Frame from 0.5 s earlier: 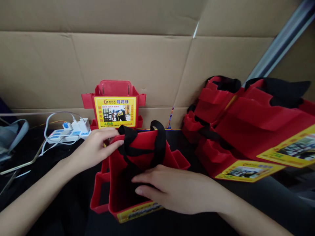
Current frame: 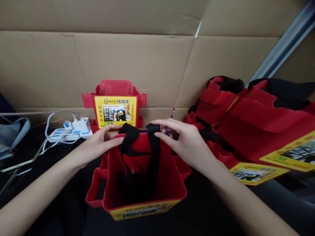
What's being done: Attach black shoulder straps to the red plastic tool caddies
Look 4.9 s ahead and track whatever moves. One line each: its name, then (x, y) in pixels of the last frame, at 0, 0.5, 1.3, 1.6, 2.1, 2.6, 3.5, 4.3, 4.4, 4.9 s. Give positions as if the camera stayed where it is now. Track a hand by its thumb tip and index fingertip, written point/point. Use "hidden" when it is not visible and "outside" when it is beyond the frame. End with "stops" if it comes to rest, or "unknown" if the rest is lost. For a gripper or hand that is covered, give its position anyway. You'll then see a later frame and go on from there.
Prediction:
red plastic tool caddy: (140, 178) (138, 177) hidden hidden (136, 175) (150, 163) (173, 132) (168, 124) stops
black shoulder strap: (142, 149) (139, 154) (141, 151) (138, 148) (138, 152) (146, 146) (170, 117) (167, 113) stops
left hand: (123, 136)/(123, 126) (118, 139)/(134, 139) (131, 184)/(140, 184) (130, 170)/(137, 173) (104, 197)/(117, 191) (111, 187)/(119, 177) (118, 188)/(134, 186) (122, 189)/(134, 171) (124, 189)/(134, 169) (125, 184)/(134, 165)
right hand: (157, 133)/(152, 123) (149, 158)/(142, 160) (144, 143)/(146, 129) (145, 156)/(141, 154) (164, 196)/(159, 188) (170, 189)/(168, 182) (166, 150)/(157, 139) (155, 151)/(152, 137) (147, 165)/(143, 148) (142, 189)/(132, 170)

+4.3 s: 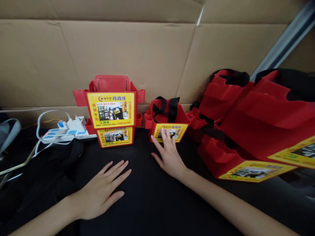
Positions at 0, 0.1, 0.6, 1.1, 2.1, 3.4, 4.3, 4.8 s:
red plastic tool caddy: (111, 103) (111, 103) (111, 103) (111, 103) (110, 102) (136, 154) (139, 158) (135, 161)
black shoulder strap: hidden (61, 163) (61, 163) (61, 163) (61, 163) (61, 163) (62, 171) (134, 125)
left hand: (121, 192)/(132, 172) (122, 191)/(133, 170) (123, 186)/(132, 165) unknown
right hand: (155, 150)/(151, 135) (146, 165)/(142, 148) (142, 191)/(131, 171) (141, 191)/(131, 171) (126, 119)/(137, 93) (169, 155)/(168, 142) (174, 160)/(167, 140) (150, 122)/(139, 104)

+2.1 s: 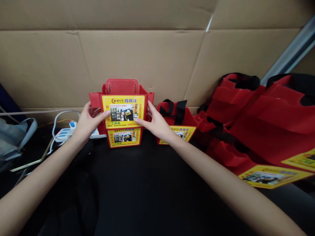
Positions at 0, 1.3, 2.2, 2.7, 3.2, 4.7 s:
red plastic tool caddy: (122, 105) (145, 155) (148, 159) (149, 161) stops
black shoulder strap: (79, 164) (79, 164) (76, 169) (157, 127) (158, 115) (153, 117)
left hand: (109, 111)/(99, 99) (113, 164)/(115, 150) (92, 150)/(89, 150) (161, 123)/(161, 125) (113, 135)/(104, 143) (139, 116)/(141, 118)
right hand: (136, 121)/(146, 96) (178, 158)/(176, 145) (184, 162)/(176, 142) (162, 124)/(152, 107) (213, 98)/(208, 94) (164, 118)/(158, 113)

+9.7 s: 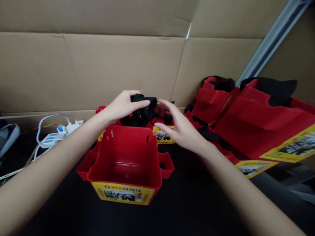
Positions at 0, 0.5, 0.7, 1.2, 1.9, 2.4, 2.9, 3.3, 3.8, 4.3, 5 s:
black shoulder strap: (140, 110) (144, 120) (144, 123) (144, 120) (150, 128) (155, 133) (153, 128) (156, 131) (155, 131) (156, 131) (157, 133)
left hand: (150, 102)/(144, 106) (143, 120)/(143, 120) (134, 123)/(136, 130) (143, 116)/(141, 121) (137, 133)/(137, 135) (138, 134)/(139, 137) stops
right hand: (158, 124)/(155, 103) (152, 115)/(148, 114) (161, 125)/(159, 124) (157, 122)/(151, 124) (151, 133)/(146, 133) (151, 132)/(146, 134) (149, 137)/(144, 141) (150, 134)/(148, 138) (148, 134)/(145, 139) (148, 133)/(146, 136) (150, 137)/(143, 136)

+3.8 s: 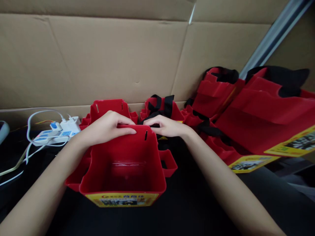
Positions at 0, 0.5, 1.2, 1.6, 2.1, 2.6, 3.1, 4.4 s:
red plastic tool caddy: (123, 168) (123, 168) (124, 169) (126, 170) (128, 171) (132, 171) (134, 172) (127, 173)
black shoulder strap: (155, 127) (155, 127) (156, 129) (153, 132) (154, 132) (142, 146) (128, 162) (80, 162)
left hand: (137, 132)/(138, 133) (137, 131)/(138, 133) (138, 132)/(138, 131) (146, 140)/(137, 142) (147, 142)/(140, 150) unknown
right hand: (147, 130)/(143, 135) (146, 129)/(144, 132) (149, 134)/(141, 132) (150, 137)/(146, 137) (153, 135)/(139, 125) (148, 135)/(140, 136) (142, 137)/(139, 138) (144, 141)/(141, 144)

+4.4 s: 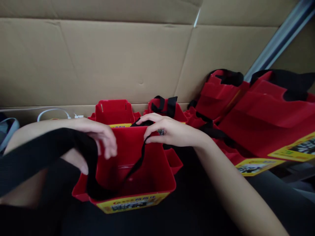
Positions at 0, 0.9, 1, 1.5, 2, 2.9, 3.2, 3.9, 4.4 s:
black shoulder strap: (89, 157) (113, 188) (113, 189) (122, 130) (128, 139) (147, 125) (142, 133) (141, 133) (129, 137)
left hand: (90, 169)/(109, 160) (103, 181)/(90, 203) (101, 166)/(95, 180) (111, 122)/(112, 124) (107, 129)/(110, 130) (123, 124)/(121, 128) (131, 133)/(131, 134) (132, 136)/(132, 139) (126, 138)/(122, 143)
right hand: (148, 140)/(145, 143) (148, 141)/(145, 143) (148, 140)/(145, 143) (146, 148)/(139, 139) (152, 163)/(154, 156) (160, 98)/(148, 101) (139, 136)/(135, 133) (135, 138)/(133, 117) (131, 147)/(130, 131)

